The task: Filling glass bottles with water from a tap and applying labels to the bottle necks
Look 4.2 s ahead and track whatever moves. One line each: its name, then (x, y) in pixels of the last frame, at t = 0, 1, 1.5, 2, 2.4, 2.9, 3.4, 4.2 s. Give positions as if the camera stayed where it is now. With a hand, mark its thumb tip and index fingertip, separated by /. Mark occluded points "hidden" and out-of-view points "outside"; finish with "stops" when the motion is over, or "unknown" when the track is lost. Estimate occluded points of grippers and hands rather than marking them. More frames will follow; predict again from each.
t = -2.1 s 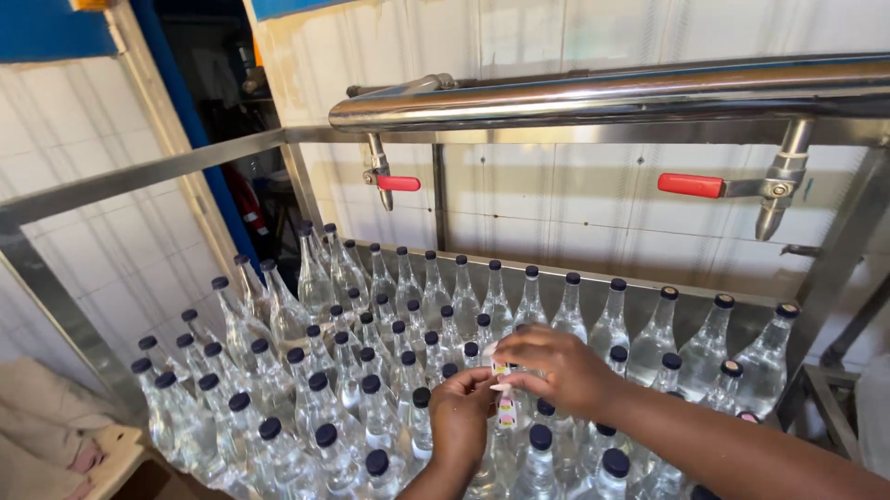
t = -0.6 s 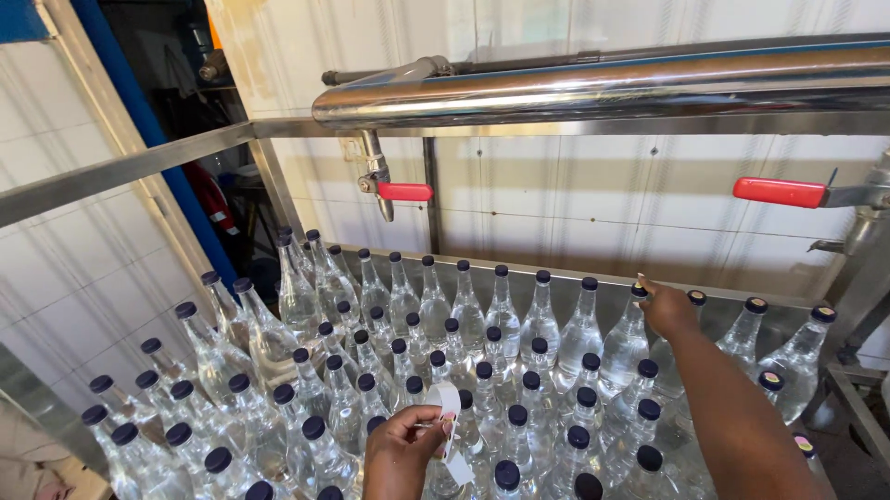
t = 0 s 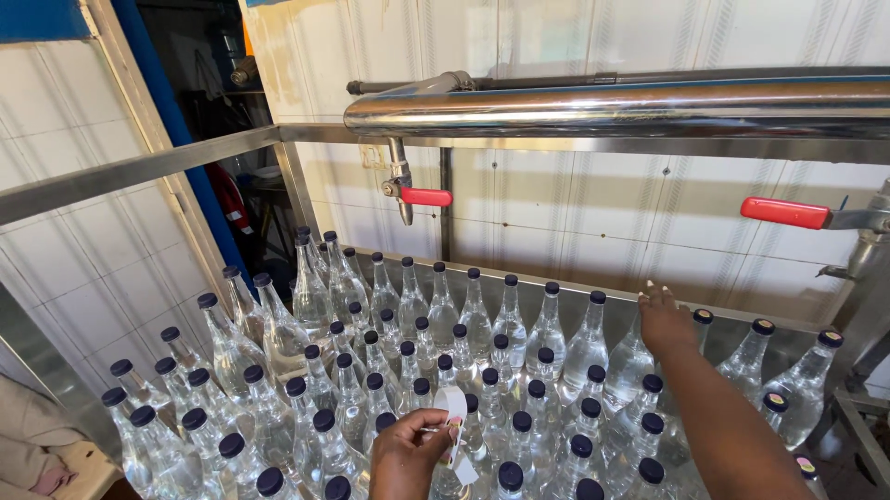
short white sticker strip: (455, 428) (447, 443) (456, 425) (454, 425) (456, 429) (455, 429) (457, 427) (378, 435)
small round sticker: hidden (454, 386) (475, 357) (604, 291) stops
left hand: (455, 429)/(455, 421) (452, 402)/(455, 386) (455, 409)/(460, 392) (437, 428)/(443, 415) (436, 436)/(440, 423) (435, 436)/(438, 424) (438, 424)/(440, 414) (386, 403)/(392, 390)
right hand: (654, 315)/(639, 293) (449, 402)/(438, 374) (484, 351)/(475, 355) (611, 294)/(607, 291) (609, 286)/(604, 287) (625, 312)/(594, 280) (623, 311)/(593, 283) (375, 412)/(365, 384)

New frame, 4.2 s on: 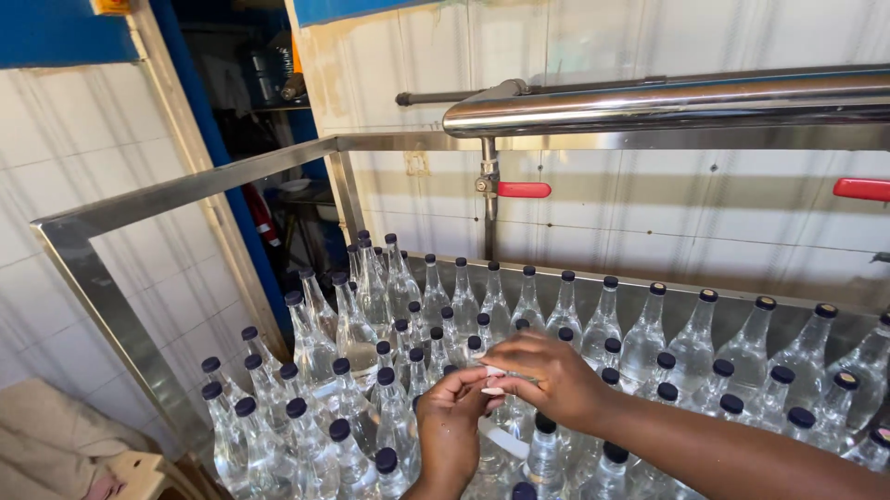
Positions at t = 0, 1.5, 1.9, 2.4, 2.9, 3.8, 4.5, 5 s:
short white sticker strip: (491, 410) (435, 379) (441, 387) (430, 369) (427, 359) (419, 382) (402, 395) (404, 394)
small round sticker: (492, 372) (613, 276) (604, 272) (582, 262) (582, 262) hidden hidden hidden
small round sticker: hidden hidden hidden (437, 345) (440, 343) (571, 269) (574, 276) (570, 278)
left hand: (488, 382)/(491, 371) (444, 370)/(443, 368) (446, 373)/(447, 374) (437, 355)/(438, 351) (449, 360)/(443, 346) (427, 396)/(427, 382) (411, 409)/(409, 393) (413, 409)/(411, 393)
right hand: (494, 385)/(482, 360) (621, 287)/(610, 268) (623, 297)/(613, 271) (453, 337)/(442, 316) (443, 348)/(440, 338) (564, 267)/(572, 269) stops

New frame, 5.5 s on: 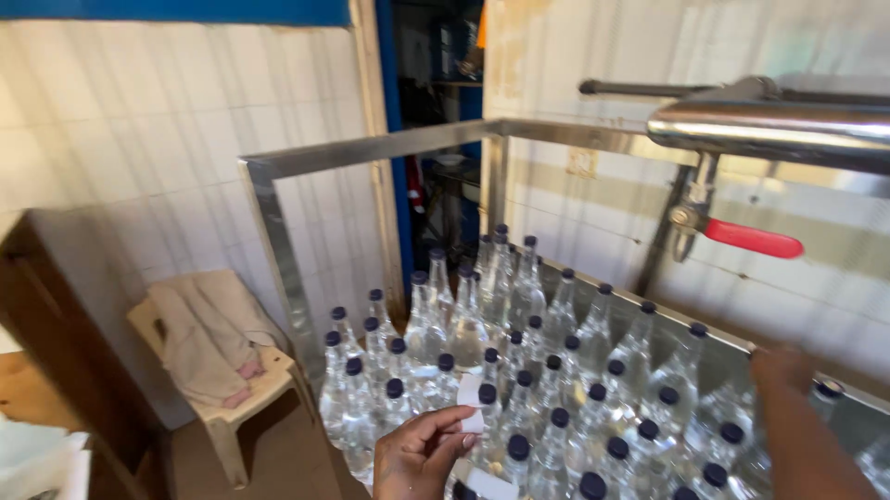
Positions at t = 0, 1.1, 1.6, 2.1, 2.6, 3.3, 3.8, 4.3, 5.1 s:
short white sticker strip: (470, 424) (150, 412) hidden hidden hidden hidden hidden hidden hidden
left hand: (463, 432)/(468, 409) (141, 429)/(166, 402) (93, 447)/(89, 423) outside/(38, 466) outside outside unknown
right hand: (749, 349)/(774, 354) (126, 422)/(141, 399) (198, 390)/(179, 411) (183, 441)/(188, 426) (330, 485)/outside outside outside outside (49, 463)/(46, 456)

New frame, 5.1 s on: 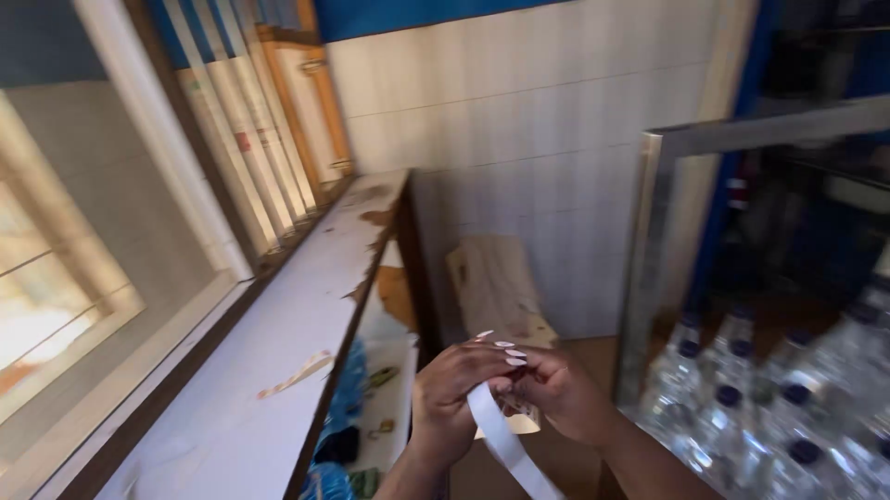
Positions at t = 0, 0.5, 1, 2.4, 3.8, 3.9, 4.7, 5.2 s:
long strip of pink and yellow stickers: (503, 437) (620, 419) outside outside outside outside outside outside
left hand: (506, 381)/(513, 361) (635, 391)/(680, 423) outside outside outside outside outside outside

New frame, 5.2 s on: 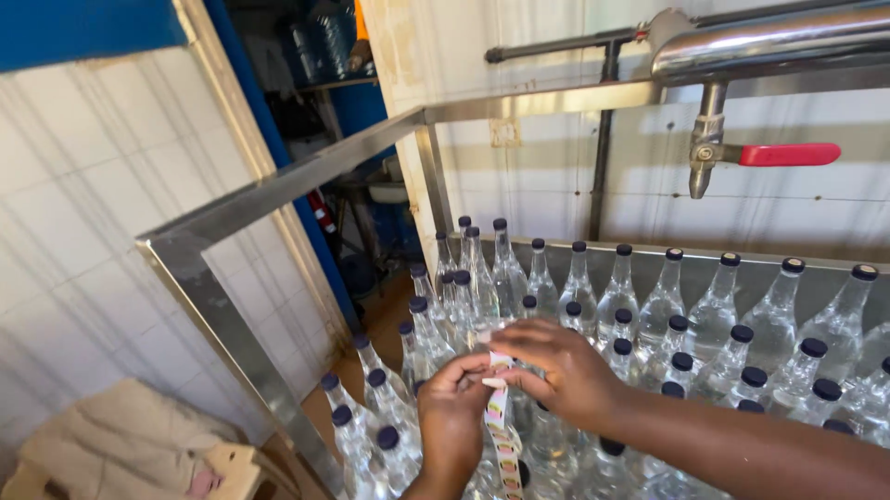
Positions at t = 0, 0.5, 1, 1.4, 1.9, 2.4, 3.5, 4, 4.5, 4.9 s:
long strip of pink and yellow stickers: (499, 421) (465, 397) (474, 361) (477, 360) (481, 366) (472, 365) (472, 361) (472, 351) (463, 370) (468, 375)
small round sticker: (498, 365) (465, 357) (618, 250) (629, 247) stops
small round sticker: hidden hidden hidden hidden hidden hidden (475, 354) (556, 247) (586, 242) (582, 243)
left hand: (492, 377)/(493, 360) (472, 377)/(481, 369) (476, 341)/(484, 342) (478, 356)/(484, 358) (482, 364)/(488, 366) (470, 341)/(480, 342) (477, 366)/(484, 352) (474, 369)/(480, 360) (468, 390)/(474, 387) (472, 395)/(480, 391)
right hand: (501, 379)/(488, 343) (477, 360)/(465, 360) (624, 253)/(622, 246) (647, 269)/(627, 240) (652, 271)/(621, 244) (517, 310)/(512, 288) (471, 352)/(456, 348) (564, 244)/(560, 248) (600, 258)/(582, 242) (602, 259)/(579, 243)

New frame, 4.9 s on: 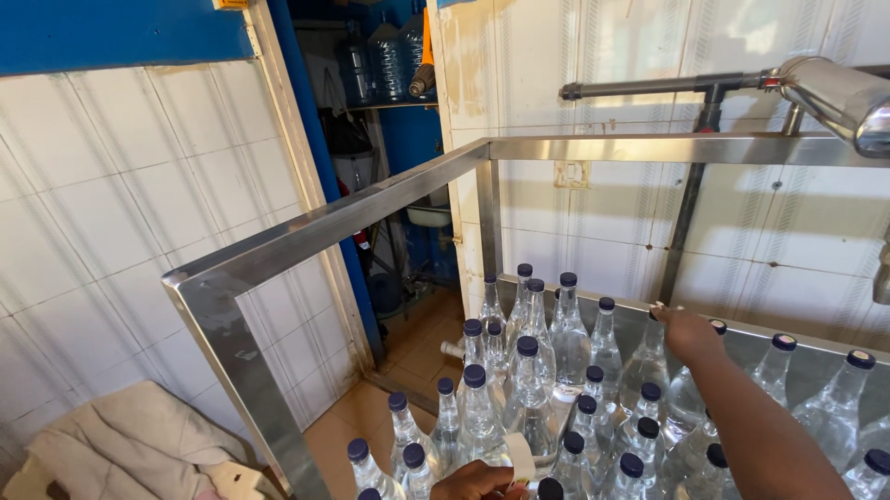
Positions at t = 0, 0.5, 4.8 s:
long strip of pink and yellow stickers: (519, 460) (492, 462) hidden
left hand: (524, 488)/(531, 481) (501, 460)/(497, 461) unknown
right hand: (682, 331)/(652, 307) (623, 314)/(639, 312) (561, 301)/(565, 303)

